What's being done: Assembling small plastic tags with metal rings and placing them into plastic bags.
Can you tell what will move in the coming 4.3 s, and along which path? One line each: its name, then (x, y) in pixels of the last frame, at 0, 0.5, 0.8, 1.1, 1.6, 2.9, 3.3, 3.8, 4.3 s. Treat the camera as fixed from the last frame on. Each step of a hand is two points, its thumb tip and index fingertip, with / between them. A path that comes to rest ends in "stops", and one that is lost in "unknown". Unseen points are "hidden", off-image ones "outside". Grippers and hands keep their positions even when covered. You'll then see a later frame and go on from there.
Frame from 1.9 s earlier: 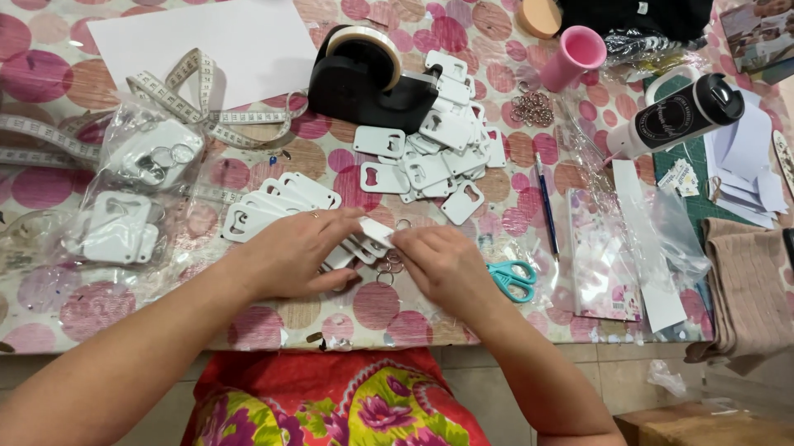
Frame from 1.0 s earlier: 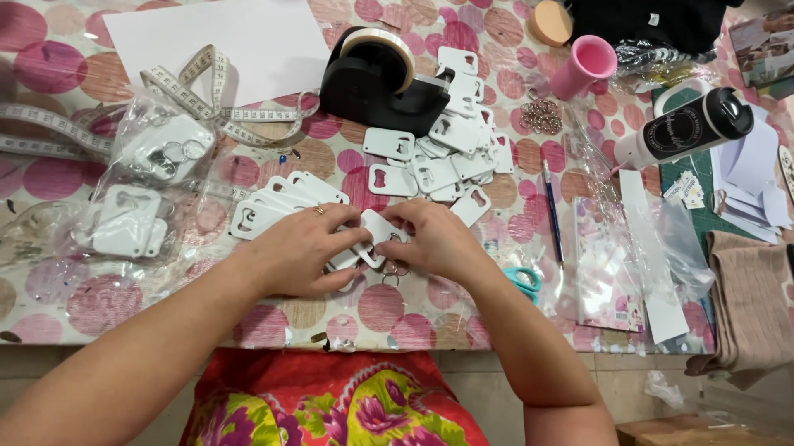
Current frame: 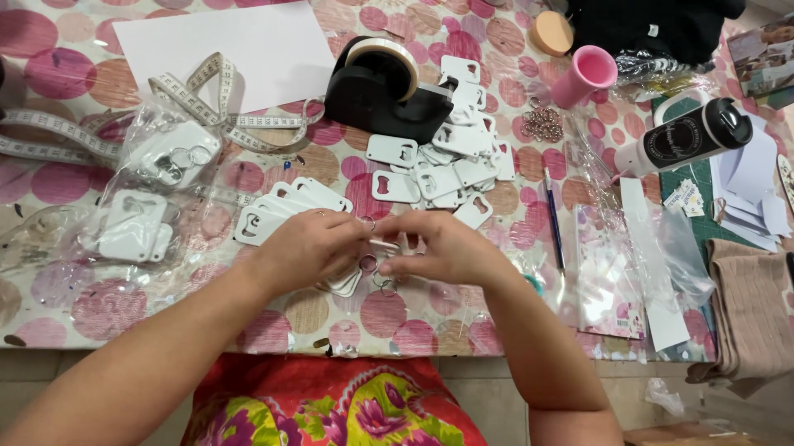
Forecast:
white bottle-opener tag: (385, 244) (478, 125) (462, 138) (462, 138) hidden hidden hidden hidden hidden
white bottle-opener tag: hidden (333, 254) (334, 261) (339, 214) (370, 188) (366, 195) (395, 187) (472, 106) hidden
white bottle-opener tag: hidden hidden hidden hidden (436, 184) (387, 195) (402, 181) (474, 109) hidden
left hand: (362, 249)/(369, 238) (321, 287)/(349, 232) (330, 293)/(345, 244) (345, 233)/(350, 220) (387, 192)/(396, 188) (371, 176)/(385, 192) (370, 197)/(378, 211) (343, 302)/(354, 258) (323, 299)/(339, 265)
right hand: (387, 257)/(379, 224) (493, 130)/(503, 120) (455, 160)/(466, 144) (406, 204)/(408, 178) (430, 179)/(437, 167) (398, 181)/(401, 172) (418, 162)/(417, 148) (473, 113)/(487, 97) (372, 265)/(370, 248)

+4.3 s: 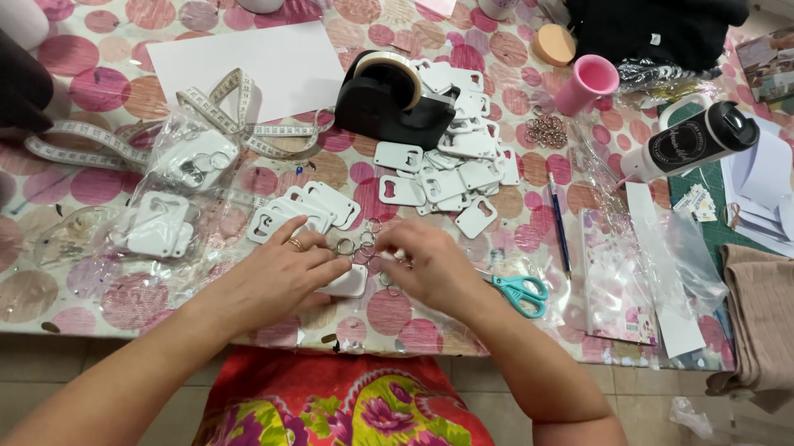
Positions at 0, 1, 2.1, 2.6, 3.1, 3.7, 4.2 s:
small stack of white tags: (344, 280) (481, 126) hidden hidden hidden hidden hidden
small stack of white tags: (273, 223) (274, 230) (501, 95) hidden hidden hidden hidden
small stack of white tags: (301, 212) (301, 212) (301, 212) (310, 220) (448, 99) hidden hidden
left hand: (330, 298)/(345, 265) (276, 270)/(286, 210) (270, 243)/(268, 193) (289, 231)/(303, 192) (279, 213)/(269, 164) (293, 212)/(296, 197) (288, 206)/(289, 190)
right hand: (376, 263)/(374, 246) (481, 129)/(496, 113) (505, 105)/(509, 98) (357, 201)/(362, 182) (450, 126)/(449, 118) (366, 185)/(374, 170) (342, 198)/(339, 184)

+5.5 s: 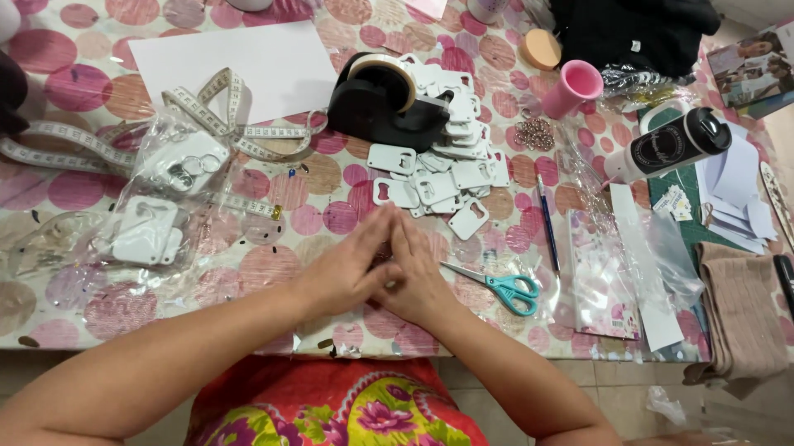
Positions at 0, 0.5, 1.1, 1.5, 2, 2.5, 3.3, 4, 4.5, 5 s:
bunch of metal key rings: (386, 258) (365, 268) (556, 126) (540, 120) (542, 133) (542, 133) (542, 133) hidden hidden hidden
bunch of metal key rings: hidden hidden (405, 272) (405, 272) (410, 273) (419, 285) (413, 267) (427, 271) (494, 187) (541, 128)
left hand: (405, 276)/(395, 208) (360, 221)/(361, 184) (358, 219)/(365, 194) (363, 216)/(366, 195) (363, 287)/(384, 267) (393, 293)/(401, 276) (379, 274)/(383, 270) (389, 272)/(393, 273) (418, 280)/(428, 266) (160, 242)/(131, 188)
right hand: (363, 291)/(390, 217) (366, 267)/(361, 258) (539, 113)/(532, 128) (529, 113)/(540, 118) (422, 287)/(424, 257) (430, 302)/(431, 280) (407, 280)/(402, 266) (436, 248)/(416, 253) (432, 228)/(419, 240) (547, 118)/(548, 116)

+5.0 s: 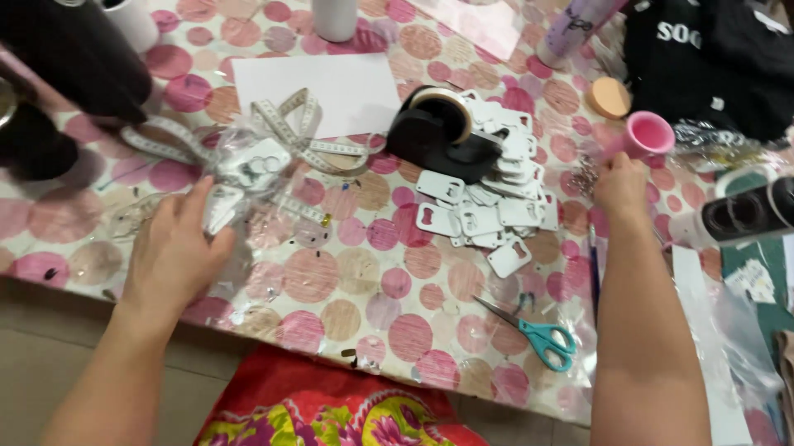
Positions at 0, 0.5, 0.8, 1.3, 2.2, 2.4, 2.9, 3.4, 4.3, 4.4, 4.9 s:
teal-handled scissors: (533, 333) (533, 333) (533, 333) (533, 333) (533, 333) (533, 333) (534, 337) (527, 290) (484, 278) (481, 276) (493, 275)
clear plastic bag of tags and rings: (238, 183) (231, 206) (344, 263) (397, 269) (440, 294) (439, 292) (444, 288) (440, 297) (431, 291) (431, 282) (427, 283)
white measuring tape: (300, 139) (290, 148) (266, 160) (275, 156) stops
bunch of metal key rings: (598, 177) (601, 186) (604, 195) (604, 195) hidden hidden hidden hidden hidden hidden hidden
left hand: (222, 231)/(210, 181) (204, 212)/(224, 220) (283, 258)/(318, 247) (380, 232)/(388, 230) (471, 271)/(458, 265) (467, 260)/(451, 258) (478, 258)/(459, 253) (484, 265)/(469, 260) (480, 255)/(479, 226) (443, 267)/(457, 185) (449, 277)/(452, 267)
right hand: (607, 168)/(608, 166) (550, 179)/(558, 164) (442, 221)/(412, 196) (440, 276)/(432, 268) (508, 277)/(540, 263) (561, 330)/(567, 320) (560, 358)/(565, 348) (542, 324)/(572, 286) (510, 297)/(528, 294) (510, 301)/(528, 298) (521, 298)/(544, 300)

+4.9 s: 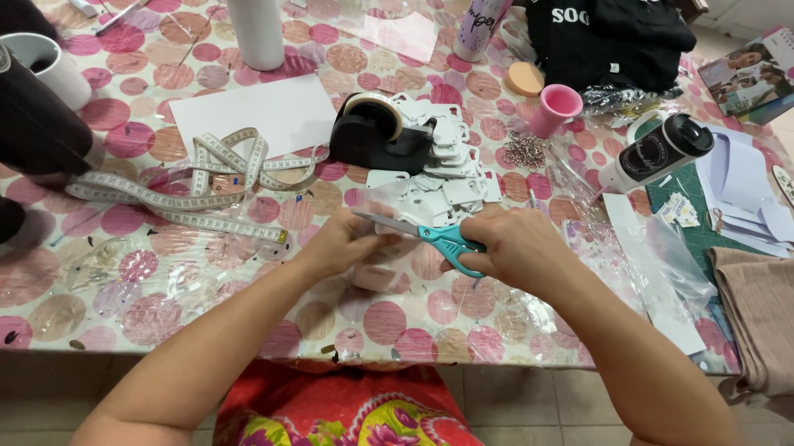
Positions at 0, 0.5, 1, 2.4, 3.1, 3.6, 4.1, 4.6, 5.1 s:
teal-handled scissors: (434, 238) (422, 237) (485, 285) (471, 283) stops
clear plastic bag of tags and rings: (378, 258) (385, 263) (309, 259) (343, 282) (278, 272) stops
small stack of white tags: hidden hidden (338, 236) (382, 284) (399, 296) stops
white bottle-opener tag: hidden hidden hidden hidden hidden (415, 295) (451, 196) (429, 186) (426, 191)
left hand: (399, 250)/(400, 241) (401, 270)/(400, 258) (323, 250)/(333, 235) (383, 291)/(387, 253) (260, 299)/(300, 241) stops
right hand: (466, 255)/(485, 251) (458, 256)/(476, 251) (507, 304)/(512, 293) (393, 287)/(390, 282) (414, 300)/(422, 270) (415, 319)/(422, 282) (458, 205)/(447, 208) (432, 207)/(439, 171) (407, 318)/(404, 286)

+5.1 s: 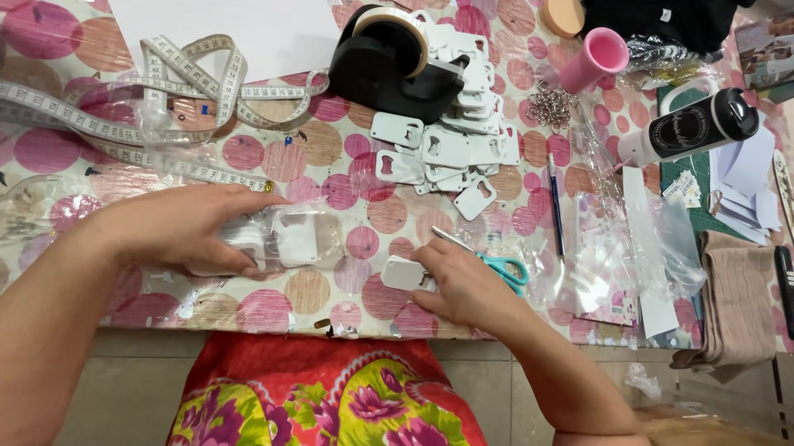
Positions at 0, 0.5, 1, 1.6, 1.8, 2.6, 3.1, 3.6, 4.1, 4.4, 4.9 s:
clear plastic bag of tags and rings: (270, 240) (270, 243) (271, 241) (317, 249) (328, 251) (294, 248) (301, 246) (298, 248) (294, 239) (283, 209) (287, 210)
small stack of white tags: (408, 274) (477, 115) (469, 132) (469, 132) (469, 132) hidden hidden hidden hidden hidden hidden
white bottle-opener tag: (298, 238) (298, 240) (291, 240) (342, 246) (348, 248) (287, 256) (293, 237) (290, 244) (325, 234) (397, 224) (411, 251)
left hand: (250, 274)/(286, 202) (251, 276)/(284, 200) (246, 277)/(278, 201) (292, 276)/(329, 206) (301, 281)/(337, 213) (268, 295)/(279, 205) (283, 267)/(287, 210) (278, 266)/(292, 207) (279, 257)/(288, 205) (259, 241)/(259, 178) (415, 248)/(427, 258)
right hand: (413, 296)/(411, 259) (483, 119)/(489, 103) (424, 199)/(425, 195) (494, 238)/(491, 227) (371, 253)/(377, 231) (451, 173)/(457, 160) (346, 260)/(335, 234) (314, 272)/(297, 226) (342, 258)/(339, 232) (409, 252)/(409, 223) (445, 237)/(421, 229)

